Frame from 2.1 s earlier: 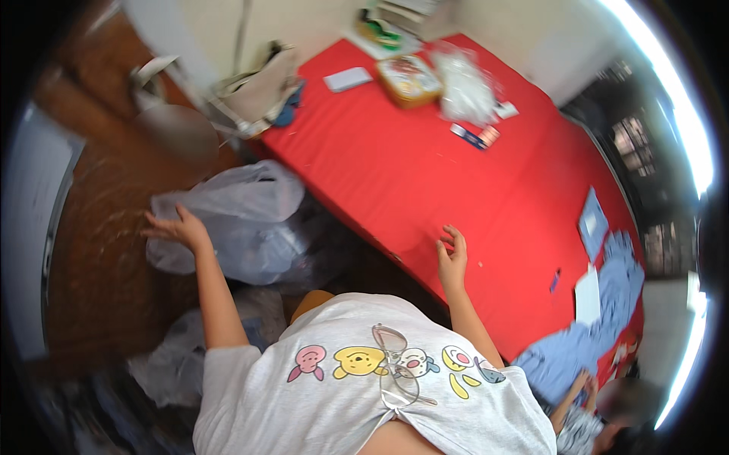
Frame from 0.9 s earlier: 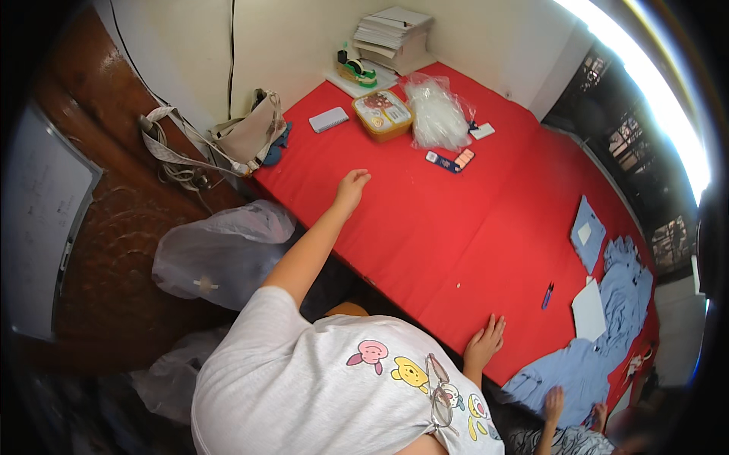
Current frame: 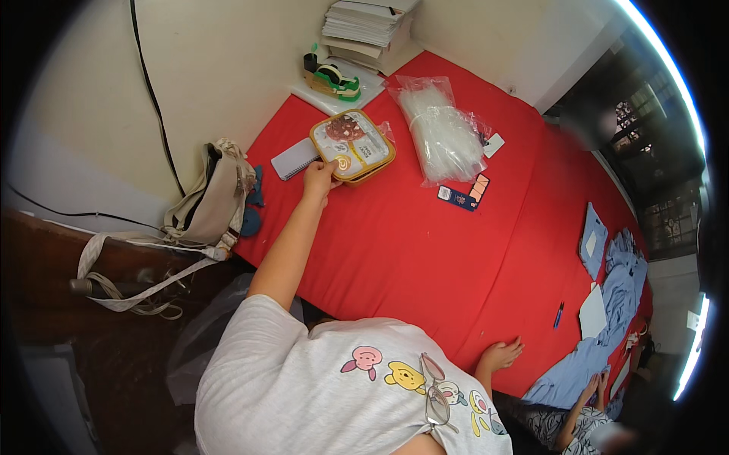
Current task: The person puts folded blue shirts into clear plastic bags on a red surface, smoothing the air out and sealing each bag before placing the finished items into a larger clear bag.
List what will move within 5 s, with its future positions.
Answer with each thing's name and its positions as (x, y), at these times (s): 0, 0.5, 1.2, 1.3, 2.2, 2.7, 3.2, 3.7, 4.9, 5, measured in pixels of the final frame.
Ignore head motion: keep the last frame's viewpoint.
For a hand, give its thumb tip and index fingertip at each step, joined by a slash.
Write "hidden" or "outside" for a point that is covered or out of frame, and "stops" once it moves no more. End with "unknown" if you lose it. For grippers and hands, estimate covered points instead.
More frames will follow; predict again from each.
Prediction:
yellow lunch box: (352, 147) (347, 139) (274, 120) (281, 127) stops
pack of clear plastic bags: (440, 131) (440, 131) (440, 131) (440, 131) (446, 129) (446, 133) (439, 135) (445, 146) (439, 141) (429, 138)
left hand: (338, 159)/(332, 167) (339, 152)/(335, 148) (262, 122)/(261, 126) (270, 131)/(266, 131) (453, 169)/(440, 156) (433, 167)/(436, 169) (450, 207)/(448, 192) (438, 236)/(435, 236) (438, 176)/(465, 149) (433, 169)/(460, 146)
right hand: (506, 344)/(521, 338) (498, 337)/(517, 332) (496, 335)/(514, 332) (496, 339)/(515, 335) (500, 313)/(507, 304) (452, 176)/(449, 179) (442, 166)/(442, 169) (453, 192)/(450, 192) (430, 210)/(432, 208) (438, 211)/(438, 208)

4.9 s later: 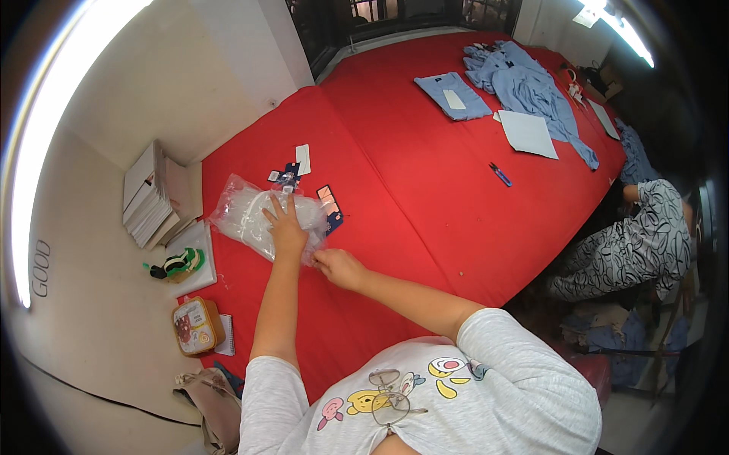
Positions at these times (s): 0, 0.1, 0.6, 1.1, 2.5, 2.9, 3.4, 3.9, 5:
pack of clear plastic bags: (264, 221) (263, 222) (260, 224) (252, 225) stops
single clear plastic bag: hidden hidden (285, 253) (278, 261) (498, 235) (502, 230) (512, 208) (535, 252) (549, 264)
folded blue shirt with tag: (452, 97) (452, 97) (452, 97) (452, 97) (452, 97) (452, 97) (456, 117) (463, 249) (462, 249)
left hand: (301, 232)/(289, 194) (293, 231)/(286, 196) (275, 232)/(253, 192) (294, 256)/(258, 208) (406, 185)/(400, 186) (434, 126)/(425, 133) (436, 148)/(424, 144) (454, 301)/(438, 293) (470, 276)/(451, 256)
right hand: (318, 264)/(318, 261) (321, 258)/(319, 258) (322, 254)/(326, 253) (303, 265)/(307, 273) (523, 228)/(524, 228) (502, 215)/(495, 194) (520, 192)/(521, 177) (543, 238)/(541, 239) (560, 230)/(553, 238)

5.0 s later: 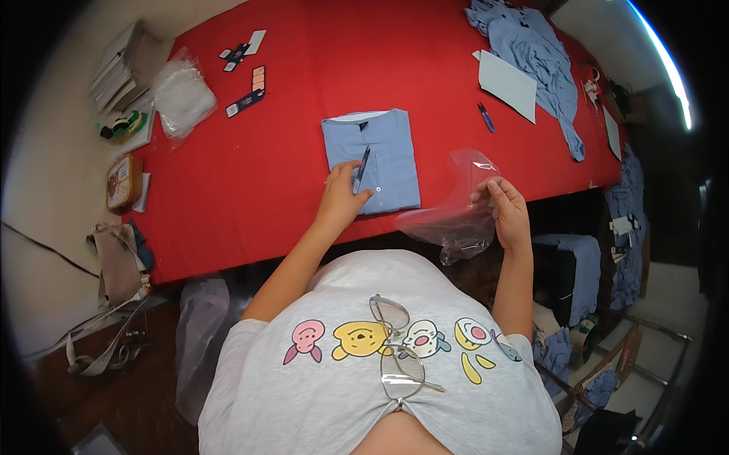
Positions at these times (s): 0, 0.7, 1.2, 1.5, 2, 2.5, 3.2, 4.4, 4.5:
single clear plastic bag: (458, 214) (476, 216) (482, 219) (484, 222) (452, 222) (445, 216) (405, 157) (382, 260) (386, 273)
left hand: (369, 193)/(354, 163) (367, 193)/(352, 177) (346, 175)/(341, 175) (360, 172)/(342, 156) (426, 222)/(417, 197) (398, 203)/(393, 194) (370, 179)/(367, 159) (390, 281)/(367, 278) (373, 279)/(366, 275)
right hand: (494, 183)/(481, 189) (484, 183)/(477, 185) (489, 193)/(487, 196) (493, 201)/(494, 204) (491, 226)/(490, 217) (482, 191)/(471, 177) (477, 200)/(493, 166) (380, 257)/(370, 271) (383, 244)/(375, 253)

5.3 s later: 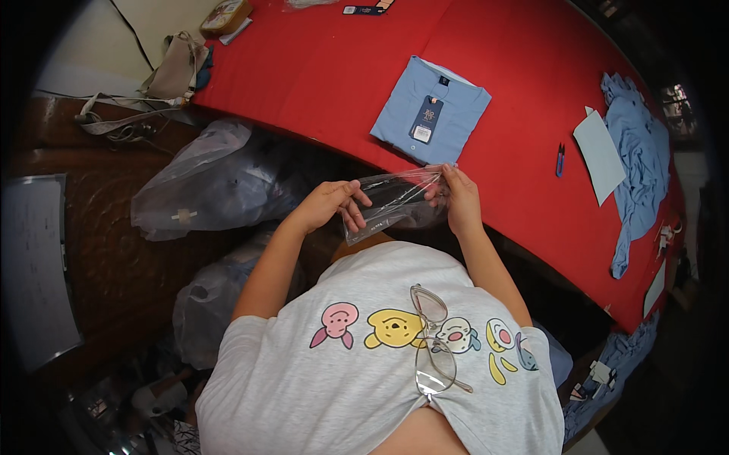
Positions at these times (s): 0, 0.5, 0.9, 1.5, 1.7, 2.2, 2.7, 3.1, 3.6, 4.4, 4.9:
single clear plastic bag: (394, 205) (388, 194) (404, 207) (399, 224) (402, 217) (392, 198) (396, 190) (400, 181) (407, 166) (413, 160) (417, 158)
folded blue shirt with tag: (431, 113) (432, 116) (422, 135) (418, 146) (418, 146) (418, 146) (418, 146) (418, 146) (417, 147) (422, 142) (423, 145)
left hand: (357, 180)/(363, 207) (379, 139)/(375, 136) (380, 159)/(375, 143) (382, 238)/(380, 216) (376, 214)/(374, 210) (353, 175)/(352, 174) (364, 151)/(360, 150) (379, 141)/(374, 136) (393, 124)/(392, 118) (423, 134)/(431, 114) (414, 129)/(430, 115)
right hand: (448, 164)/(431, 170) (427, 198)/(417, 196) (429, 215)/(422, 216) (434, 217)/(425, 218) (436, 216)/(431, 212) (436, 184)/(435, 180) (441, 180)/(441, 178) (449, 167)/(451, 167) (457, 158)/(460, 156) (464, 149)/(465, 148) (461, 134)/(466, 134)

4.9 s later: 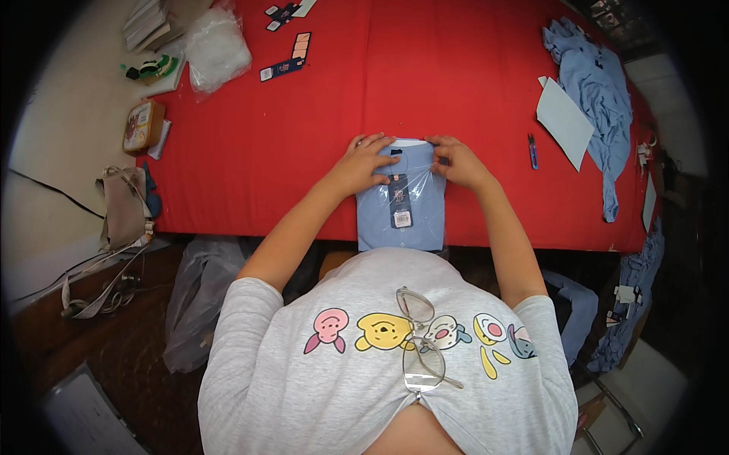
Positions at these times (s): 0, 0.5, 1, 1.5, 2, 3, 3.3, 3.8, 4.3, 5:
single clear plastic bag: (401, 210) (400, 215) (400, 212) (400, 207) (402, 191) (370, 149) stops
folded blue shirt with tag: (401, 195) (399, 195) (399, 194) (399, 194) (401, 198) (373, 126) (374, 124) (378, 123) stops
left hand: (386, 182)/(396, 161) (372, 186)/(370, 178) (373, 177)/(368, 172) (373, 165)/(368, 161) (371, 130)/(364, 132) (330, 222)/(325, 216) (366, 184)/(378, 158) (385, 173)/(395, 146) (389, 172)/(399, 142) (372, 177)/(379, 157)
right hand: (434, 169)/(438, 166) (435, 170)/(440, 170) (428, 182)/(431, 180) (437, 168)/(444, 167) (437, 130)/(445, 130) (431, 229)/(423, 217) (392, 199)/(383, 188) (386, 227)/(381, 215) (351, 234)/(350, 224) (387, 226)/(386, 214)

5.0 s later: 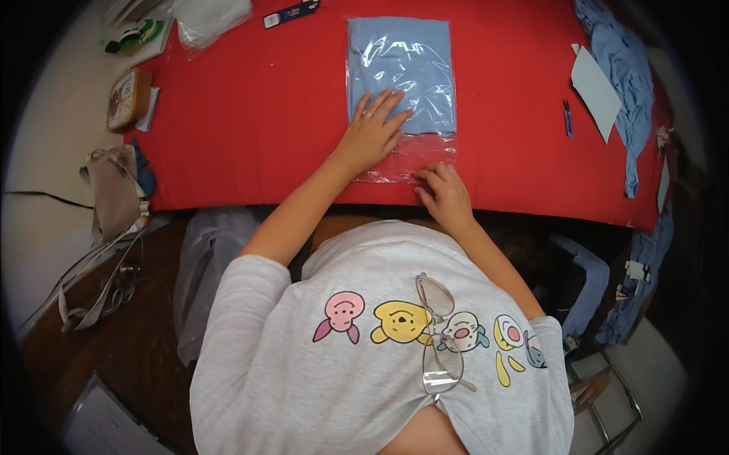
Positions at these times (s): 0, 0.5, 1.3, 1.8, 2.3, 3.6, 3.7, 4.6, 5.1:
single clear plastic bag: (402, 99) (401, 104) (413, 102) (415, 110) (416, 109) (416, 116) stops
left hand: (402, 133)/(410, 111) (370, 187)/(374, 175) (430, 177)/(447, 136) (428, 171)/(446, 132) (427, 169)/(445, 132) (427, 148)/(444, 130) unknown
right hand: (419, 188)/(419, 175) (421, 188)/(419, 184) (433, 185)/(438, 183) (439, 205)/(436, 199) (425, 178)/(429, 176) (391, 184)/(394, 181) (389, 183)/(392, 180) (404, 207)/(403, 198) (403, 183)/(405, 179)

